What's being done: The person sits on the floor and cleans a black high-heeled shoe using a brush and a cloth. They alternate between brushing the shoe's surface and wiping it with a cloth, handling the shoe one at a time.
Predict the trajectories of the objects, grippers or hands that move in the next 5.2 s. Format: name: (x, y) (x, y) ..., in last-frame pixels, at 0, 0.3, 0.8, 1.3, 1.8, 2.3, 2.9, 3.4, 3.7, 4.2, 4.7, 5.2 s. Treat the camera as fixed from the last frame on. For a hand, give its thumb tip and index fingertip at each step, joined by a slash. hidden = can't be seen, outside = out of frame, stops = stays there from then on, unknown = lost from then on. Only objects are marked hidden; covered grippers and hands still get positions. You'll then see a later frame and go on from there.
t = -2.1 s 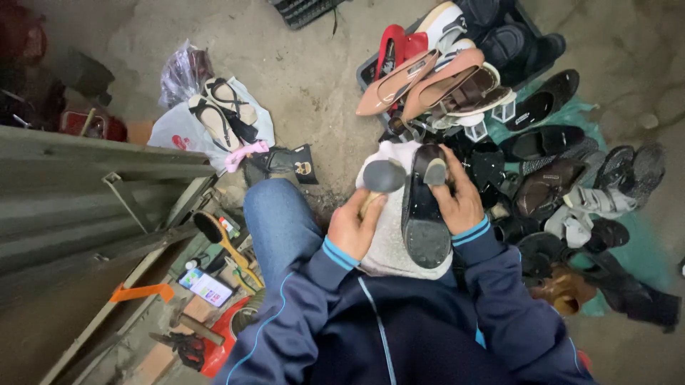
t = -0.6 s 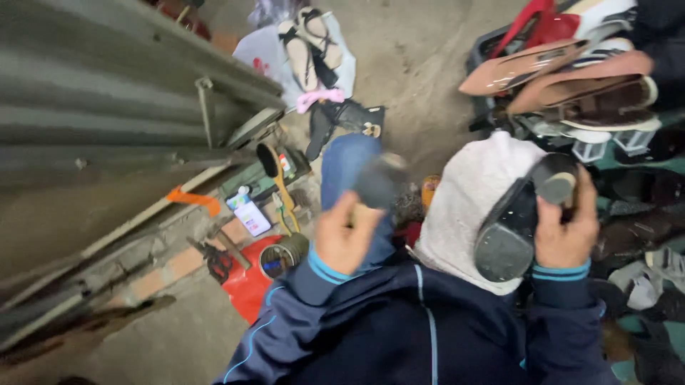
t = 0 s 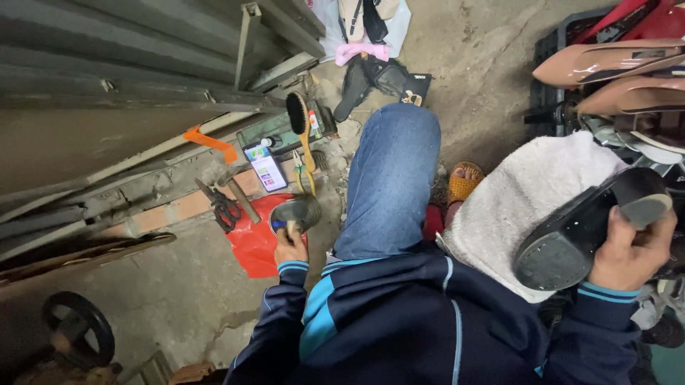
grey round-headed hand tool: (287, 217) (276, 219) (283, 221) (317, 211) hidden hidden hidden hidden hidden hidden hidden hidden
yellow wooden shoe brush: (302, 128) (302, 128) (302, 128) (306, 130) (299, 123) (318, 104) (576, 174) (654, 282) (626, 252) (608, 225) (610, 218) (600, 199)
black high-heeled mule: (586, 230) (592, 234) (586, 234) (596, 236) (679, 224) (646, 224) (623, 244) (639, 264) (633, 253) (641, 251) (641, 251) (594, 243)
left hand: (293, 229)/(288, 230) (281, 228)/(273, 229) (288, 223)/(283, 222) (308, 166)/(297, 160) (305, 143)/(288, 140) (325, 139)/(322, 135) (533, 211)/(550, 176) (563, 270)/(597, 246) (552, 251)/(589, 224) (549, 237)/(580, 209) (557, 232)/(588, 199) (554, 210)/(583, 180)
right hand: (617, 210)/(635, 206) (623, 213)/(640, 209) (620, 219)/(675, 196) (670, 212)/(676, 187) outside (641, 271)/outside (586, 287)/(684, 280) (612, 311)/outside (624, 302)/(676, 321) (639, 349)/(683, 323) outside (574, 286)/(625, 273)

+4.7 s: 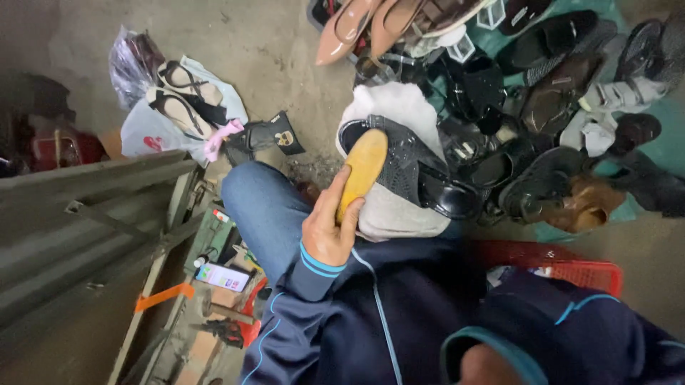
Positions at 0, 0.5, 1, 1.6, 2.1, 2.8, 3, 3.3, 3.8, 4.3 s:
yellow wooden shoe brush: (361, 172) (356, 158) (391, 173) (407, 215) (361, 157) (395, 161) (377, 150) (395, 197) (360, 152) (366, 137)
black high-heeled mule: (407, 168) (410, 175) (409, 179) (394, 148) (415, 155) (409, 168) (408, 179) (393, 170) (403, 183) (425, 166)
left hand: (361, 199)/(346, 167) (352, 183)/(340, 153) (388, 198)/(380, 165) (399, 237)/(395, 206) (366, 194)/(355, 168) (382, 179)/(374, 146) (376, 183)/(367, 149) (378, 223)/(375, 185) (358, 183)/(344, 147) (370, 165)/(354, 131)
right hand: (500, 383)/(479, 361) (432, 213)/(448, 178) (418, 201)/(432, 169) (415, 194)/(423, 169) (424, 192)/(438, 174) (428, 189)/(430, 175) (449, 177)/(425, 175) (441, 180)/(429, 174) (445, 192)/(420, 178) (439, 191)/(446, 180)

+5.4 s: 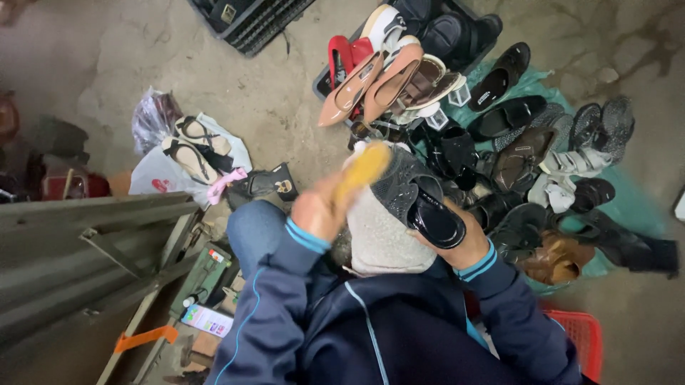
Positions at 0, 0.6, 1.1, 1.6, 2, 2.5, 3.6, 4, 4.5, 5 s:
yellow wooden shoe brush: (360, 174) (371, 220) (355, 246) (349, 286) (419, 302) (400, 266) (331, 166) (361, 204) (375, 210) (284, 201)
black high-heeled mule: (415, 196) (375, 176) (389, 181) (418, 188) (426, 204) (455, 234) (399, 203) (382, 198) (408, 210) (423, 174)
left hand: (357, 187)/(349, 162) (371, 251)/(364, 220) (353, 270)/(342, 240) (349, 309)/(333, 277) (411, 331)/(400, 296) (388, 283)/(382, 253) (334, 187)/(325, 162) (362, 231)/(356, 203) (361, 225)/(354, 202) (288, 217)/(273, 196)
right hand: (409, 232)/(422, 200) (392, 212)/(406, 210) (390, 226)/(414, 197) (433, 237)/(450, 194) (482, 256)/(461, 224) (514, 286)/(483, 252) (412, 229)/(430, 187) (394, 219)/(413, 181) (413, 231)/(438, 196) (436, 200)/(457, 176)

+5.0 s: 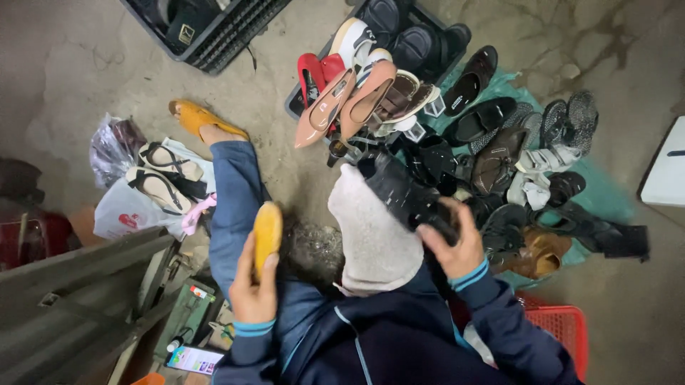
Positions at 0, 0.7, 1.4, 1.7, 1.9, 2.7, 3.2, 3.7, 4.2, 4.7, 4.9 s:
yellow wooden shoe brush: (265, 240) (232, 255) (233, 251) (232, 250) (232, 249) (233, 248) (299, 213) (304, 228) (379, 261) (346, 238) (328, 226)
black high-heeled mule: (407, 196) (411, 24) (398, 47) stops
black high-heeled mule: (433, 163) (433, 163) (433, 163) (433, 163) (432, 158) (450, 164) (355, 227) (369, 233) (352, 219) (379, 239) (381, 239)
left hand: (271, 257)/(253, 236) (236, 270)/(231, 263) (234, 258)/(235, 260) (233, 259)/(234, 261) (233, 258)/(233, 260) (237, 255)/(241, 261) (322, 235)/(301, 219) (323, 244)/(295, 220) (364, 277)/(357, 254) (356, 262)/(338, 235) (344, 255)/(330, 228)
right hand: (423, 226)/(441, 199) (417, 49)/(435, 12) (433, 211)/(433, 213) (436, 173)/(442, 176) (436, 164)/(439, 168) (466, 177)/(472, 184) (370, 259)/(372, 256) (397, 245)/(409, 202) (381, 240)/(404, 203) (397, 249)/(427, 220) (401, 251)/(428, 222)

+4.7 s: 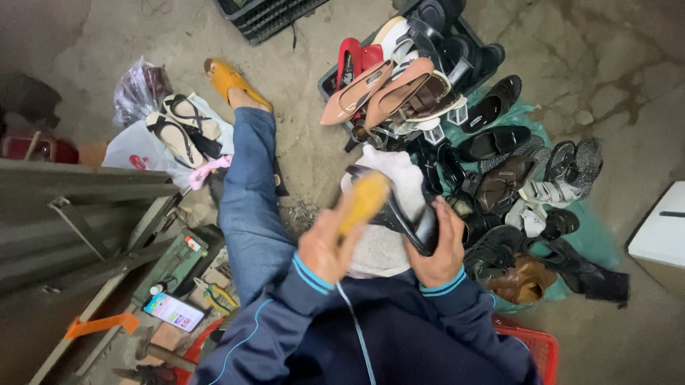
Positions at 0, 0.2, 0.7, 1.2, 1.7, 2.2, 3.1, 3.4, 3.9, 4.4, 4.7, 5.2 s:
yellow wooden shoe brush: (362, 203) (348, 187) (344, 179) (347, 170) (370, 192) (393, 222) (371, 187) (352, 183) (344, 179) (381, 249) (371, 218) (373, 230)
black high-heeled mule: (394, 209) (395, 210) (400, 207) (408, 201) (413, 203) (402, 196) (421, 212) (413, 215) (406, 217) (401, 175) (385, 196) (387, 187)
left hand: (366, 228)/(355, 198) (356, 218)/(349, 190) (354, 205)/(341, 175) (353, 195)/(342, 167) (371, 209)/(361, 177) (391, 235)/(383, 201) (372, 208)/(363, 175) (357, 210)/(349, 178) (351, 207)/(344, 178) (373, 271)/(371, 234) (379, 234)/(365, 216) (374, 244)/(366, 214)
right hand: (405, 225)/(442, 199) (409, 228)/(442, 202) (412, 234)/(441, 205) (438, 228)/(442, 228) (435, 218)/(436, 201) (415, 227)/(426, 191) (424, 227)/(419, 221) (438, 219)/(431, 205) (431, 215)/(421, 199) (418, 201)/(424, 177) (390, 232)/(401, 199) (389, 227)/(395, 194)

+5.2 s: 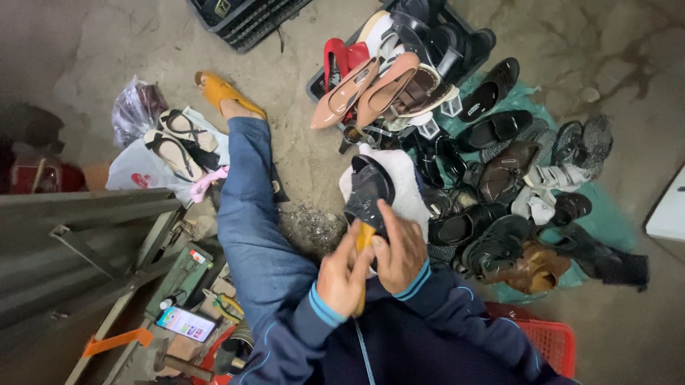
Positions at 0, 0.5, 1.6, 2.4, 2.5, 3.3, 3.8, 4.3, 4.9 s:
yellow wooden shoe brush: (365, 237) (372, 219) (359, 209) (361, 210) (369, 218) (362, 208) (323, 238) (389, 234) (377, 207)
black high-heeled mule: (370, 196) (386, 175) (373, 177) (368, 181) (371, 175) (370, 166) (360, 190) (359, 189) (392, 207)
left hand: (367, 251)/(357, 222) (371, 247)/(367, 213) (368, 231)/(356, 199) (367, 221)/(356, 193) (372, 238)/(361, 205) (367, 233)/(357, 201) (316, 275)/(314, 244) (368, 257)/(373, 243) (353, 229)/(356, 226)
right hand: (376, 236)/(381, 201) (403, 209)/(403, 171) (398, 201)/(392, 166) (378, 204)/(387, 168) (383, 206)/(391, 167) (387, 201)/(397, 159) (366, 237)/(400, 195) (380, 226)/(405, 190) (408, 242)/(440, 210)

